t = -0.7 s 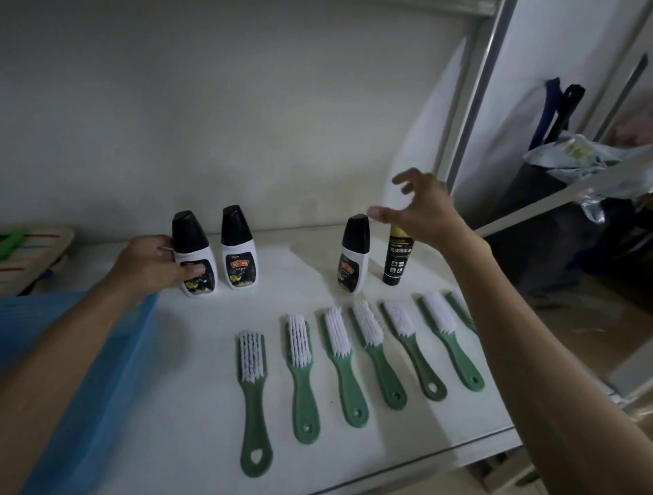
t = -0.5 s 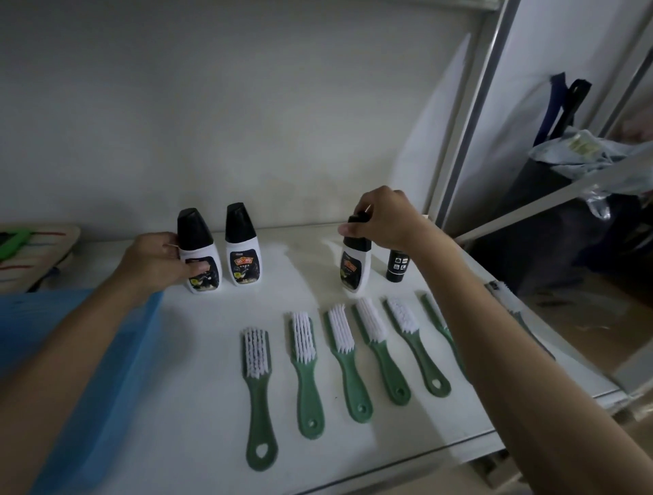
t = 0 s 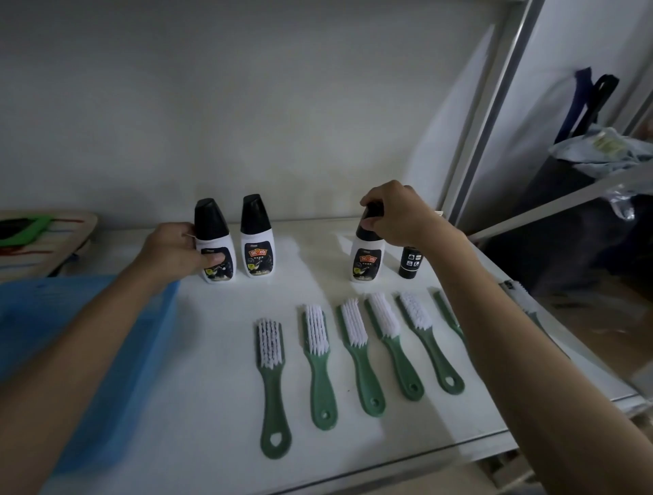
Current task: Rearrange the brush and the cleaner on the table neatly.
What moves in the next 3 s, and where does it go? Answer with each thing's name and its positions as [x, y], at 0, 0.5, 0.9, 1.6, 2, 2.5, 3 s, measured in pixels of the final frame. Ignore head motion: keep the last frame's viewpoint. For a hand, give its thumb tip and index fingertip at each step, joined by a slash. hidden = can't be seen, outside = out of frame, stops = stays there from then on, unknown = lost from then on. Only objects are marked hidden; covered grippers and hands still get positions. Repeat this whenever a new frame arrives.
white bottle with black cap: [214, 242] [214, 241] [218, 242] [248, 255] stops
white bottle with black cap: [256, 237] [256, 237] [255, 234] [313, 247] [312, 249] [305, 253] [305, 253]
blue plastic basket: [66, 367] [66, 367] [66, 367] [66, 367] [66, 367] [18, 385] [82, 379]
left hand: [219, 263]/[212, 243] [218, 262]/[213, 244] [216, 265]/[210, 250] [244, 276]/[241, 263] [237, 268]/[227, 234] [5, 317]/outside [44, 319]/[26, 315]
right hand: [367, 220]/[362, 201] [300, 215]/[310, 178] [253, 252]/[263, 245] [317, 263]/[323, 254] [322, 279]/[329, 255] [126, 377]/[157, 341] [221, 343]/[234, 335]

